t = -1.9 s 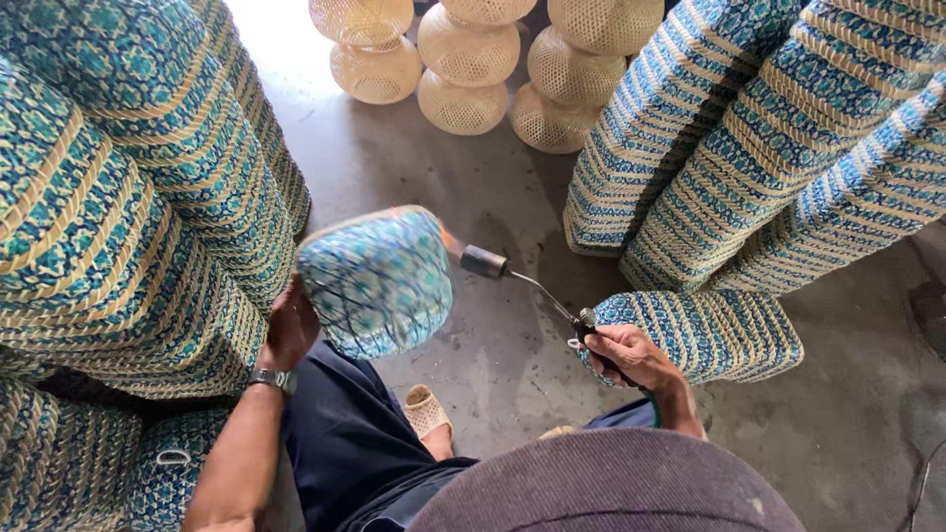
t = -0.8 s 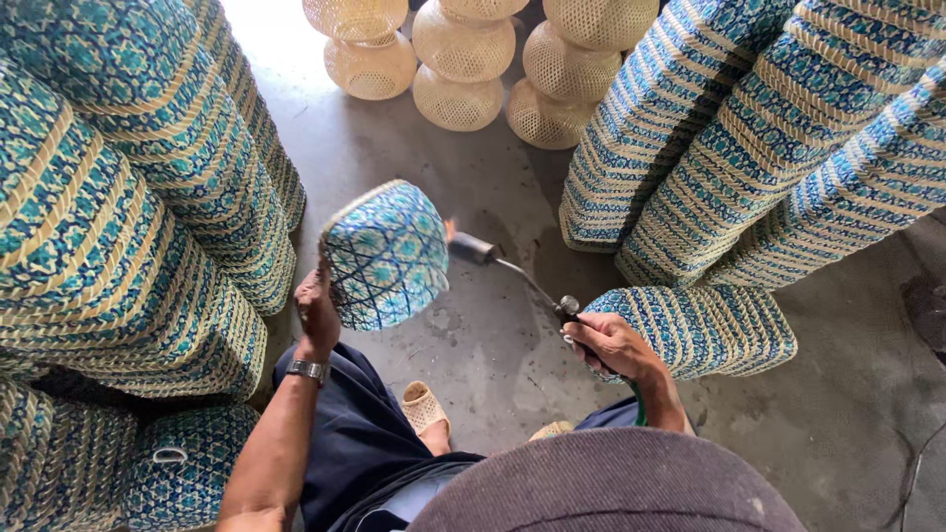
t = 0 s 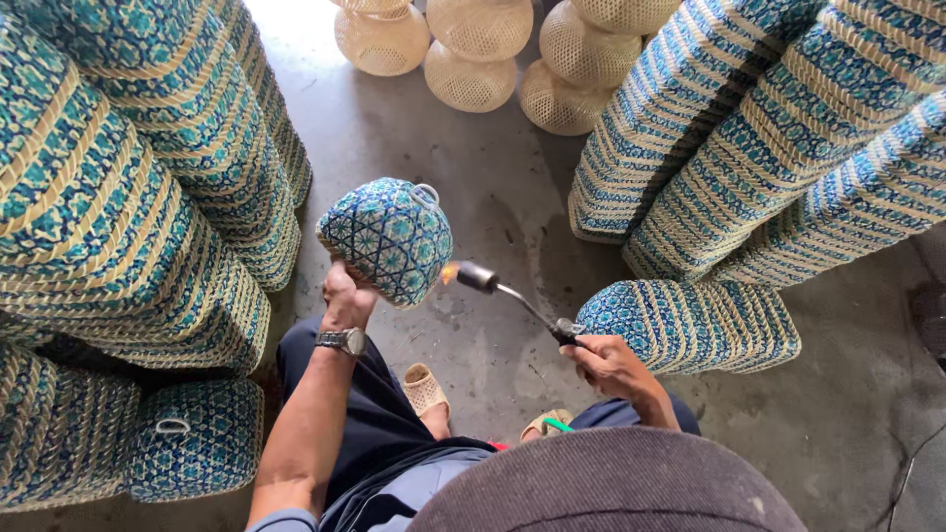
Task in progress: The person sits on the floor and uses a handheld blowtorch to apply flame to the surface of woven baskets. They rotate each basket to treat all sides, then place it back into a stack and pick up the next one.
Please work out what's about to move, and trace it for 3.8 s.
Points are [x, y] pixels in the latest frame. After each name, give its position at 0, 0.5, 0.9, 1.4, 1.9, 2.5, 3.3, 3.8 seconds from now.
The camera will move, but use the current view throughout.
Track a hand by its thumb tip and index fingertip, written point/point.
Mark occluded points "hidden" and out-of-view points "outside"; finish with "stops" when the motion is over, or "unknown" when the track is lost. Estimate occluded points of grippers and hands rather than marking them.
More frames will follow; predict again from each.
gas blowtorch: [529, 307] [547, 266] [595, 256] [588, 253] [588, 258] [542, 264] [605, 262] [761, 321]
blue woven basket with loop: [386, 239] [397, 242] [200, 310] [170, 437] [180, 443] [187, 432] hidden hidden
left hand: [361, 257]/[364, 256] [325, 240]/[342, 242] [70, 365]/[105, 332] [65, 516]/[96, 474] [128, 515]/[145, 472] [168, 454]/[117, 506] [274, 354]/[217, 345] [539, 324]/[549, 296]
right hand: [567, 353]/[571, 368] [591, 321]/[595, 343] [626, 311]/[623, 330] [619, 316]/[617, 323] [613, 319]/[610, 324] [570, 319]/[571, 334] [595, 320]/[593, 334] [709, 331]/[706, 336]

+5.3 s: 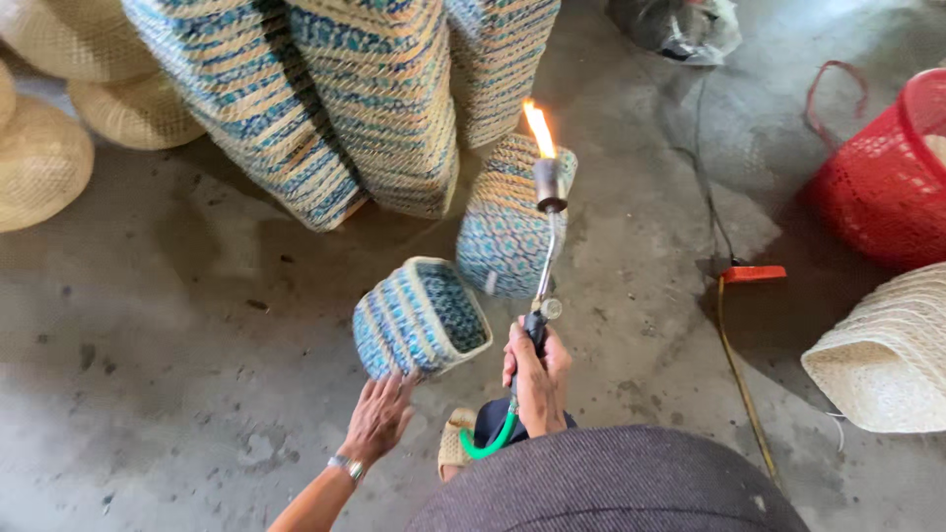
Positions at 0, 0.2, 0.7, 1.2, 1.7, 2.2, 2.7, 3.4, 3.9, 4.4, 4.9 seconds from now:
gas blowtorch: [548, 259] [547, 255] [557, 265] [567, 265] [565, 270] [504, 271] [387, 358] [349, 386] [398, 349] [304, 419] [372, 369]
blue woven basket with loop: [448, 307] [448, 311] [450, 318] [437, 292] [398, 339] [248, 476] outside outside [279, 524] [278, 513] [303, 509]
small bunch of nested blue baskets: [411, 319] [430, 317] [420, 335] [411, 332] [377, 353] outside outside outside outside outside outside
left hand: [414, 409]/[416, 362] [468, 389]/[486, 340] [393, 395]/[420, 371] [453, 362]/[468, 322] [386, 395]/[382, 407] [318, 478]/[313, 488] [296, 483]/[315, 492] [335, 503]/[319, 494] outside/[278, 524] [290, 499]/[308, 490] [288, 526]/outside
right hand: [518, 326]/[515, 325] [511, 323]/[509, 327] [524, 331]/[521, 346] [532, 338]/[527, 352] [535, 339]/[532, 357] [495, 359]/[506, 370] [396, 420]/[417, 427] [355, 474]/[402, 428] [403, 411]/[434, 403] [321, 524]/[369, 460] [387, 432]/[413, 413]

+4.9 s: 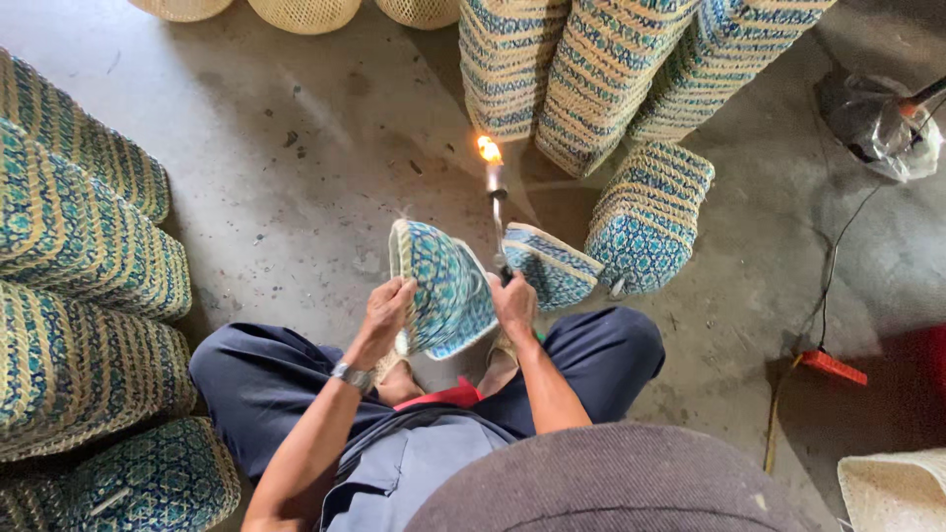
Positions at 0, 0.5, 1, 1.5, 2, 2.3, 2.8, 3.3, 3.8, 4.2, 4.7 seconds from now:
gas blowtorch: [498, 229] [462, 248] [434, 249] [433, 250] [441, 251] [456, 248] [457, 245] [456, 254] [445, 270] [449, 269] [458, 246]
blue woven basket with loop: [424, 281] [320, 258] [291, 276] [289, 278] [280, 274] [273, 275] [267, 267] [253, 237] [253, 218] stops
left hand: [413, 284]/[414, 296] [281, 248]/[283, 244] [219, 252]/[227, 268] [199, 254]/[209, 278] [174, 253]/[182, 281] [158, 266]/[183, 279] [178, 291]/[192, 273] [163, 276]/[197, 253] [210, 273]/[229, 245] [213, 271]/[227, 248] [160, 262]/[181, 254]
right hand: [488, 273]/[506, 276] [493, 296]/[501, 291] [485, 293]/[492, 290] [495, 290]/[510, 293] [510, 290]/[520, 295] [518, 288]/[526, 295] [520, 289]/[530, 298] [518, 292]/[524, 299] [502, 306]/[500, 307] [503, 303]/[505, 304] [518, 286]/[527, 306]

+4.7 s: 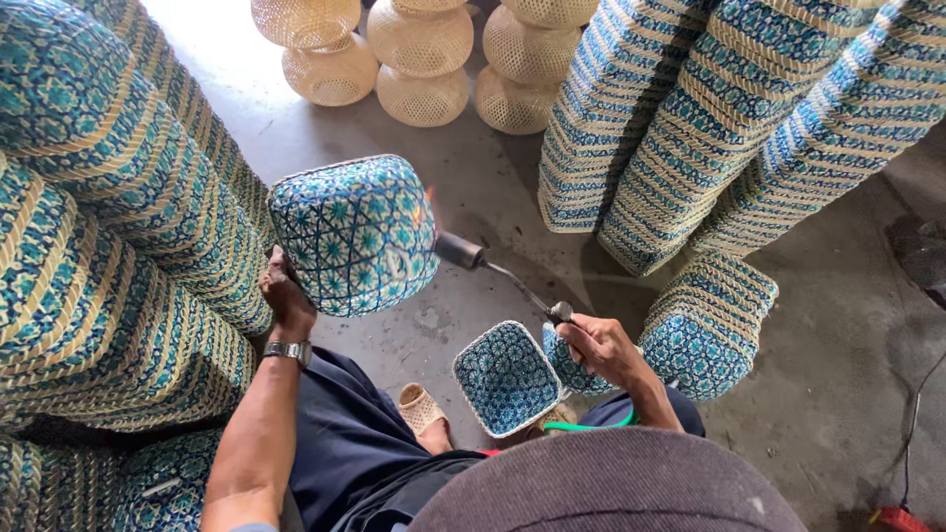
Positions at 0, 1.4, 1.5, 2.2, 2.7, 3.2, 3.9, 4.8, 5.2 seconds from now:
gas blowtorch: [517, 282] [501, 265] [501, 267] [505, 279] [488, 299] [493, 290] [533, 289] [538, 266] [535, 270]
blue woven basket with loop: [353, 235] [407, 271] [407, 269] [392, 253] [374, 247] [371, 248] [384, 241] [387, 236] [369, 198]
left hand: [274, 253]/[290, 250] [373, 284]/[377, 274] [381, 283]/[388, 276] [370, 275]/[376, 263] [354, 273]/[356, 262] [333, 274]/[342, 262] [324, 263]/[337, 252] [370, 264]/[374, 253] [379, 278]/[389, 259]
right hand: [564, 327]/[569, 348] [543, 306]/[553, 309] [540, 310]/[549, 314] [544, 317]/[551, 318] [534, 330]/[540, 332] [540, 329]/[533, 331] [575, 324]/[580, 347] [578, 313]/[578, 328] [574, 311]/[575, 319]

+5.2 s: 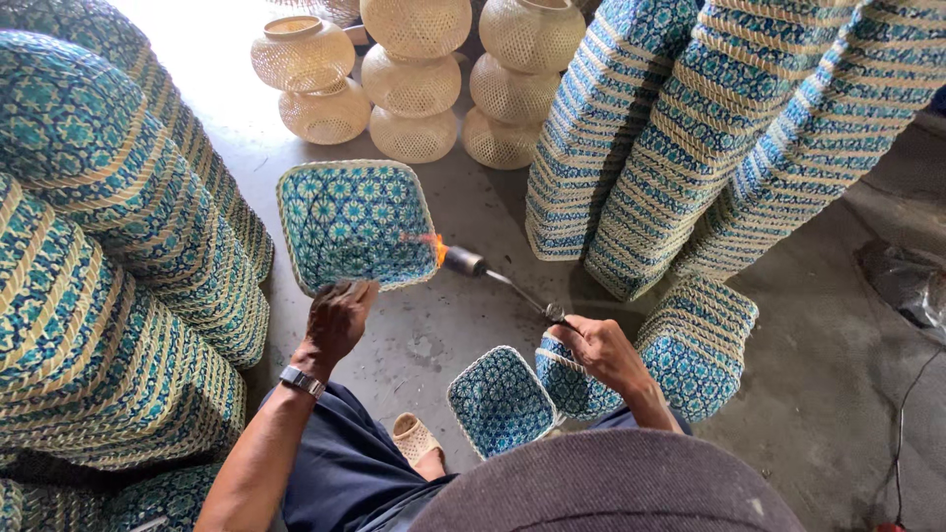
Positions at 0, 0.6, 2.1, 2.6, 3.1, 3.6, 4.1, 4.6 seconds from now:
gas blowtorch: [517, 290] [523, 266] [491, 250] [559, 281] [555, 275] [531, 265] [438, 343] [439, 341]
blue woven basket with loop: [356, 225] [387, 243] [420, 275] [446, 283] [479, 364] [456, 355] [419, 313] [387, 293]
left hand: [366, 301]/[377, 283] [375, 326]/[388, 308] [406, 352]/[406, 347] [452, 362]/[462, 337] [431, 338]/[399, 310] [405, 367]/[416, 354] [388, 355]/[389, 343] [390, 361]/[385, 342]
right hand: [555, 328]/[558, 336] [563, 310]/[560, 312] [521, 287]/[528, 290] [529, 322]/[532, 343] [543, 322]/[547, 325] [539, 323]/[539, 310] [480, 369]/[481, 375] [476, 366]/[483, 368]

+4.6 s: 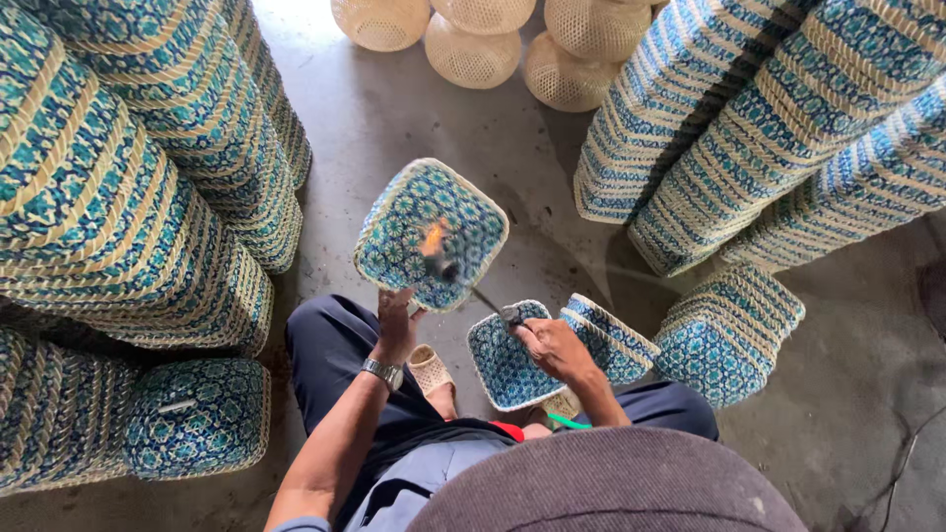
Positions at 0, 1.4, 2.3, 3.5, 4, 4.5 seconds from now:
gas blowtorch: [482, 297] [504, 282] [546, 275] [510, 273] [548, 255] [539, 266]
blue woven basket with loop: [432, 236] [421, 232] [433, 233] [490, 255] [464, 260] [457, 253]
left hand: [423, 304]/[422, 285] [425, 289]/[418, 281] [394, 265]/[396, 253] [446, 269]/[450, 269] [423, 269]/[418, 250] [415, 271]/[413, 255]
right hand: [516, 330]/[521, 333] [536, 324]/[534, 327] [574, 325]/[568, 333] [537, 317]/[543, 323] [565, 309]/[567, 308] [559, 315]/[560, 319]

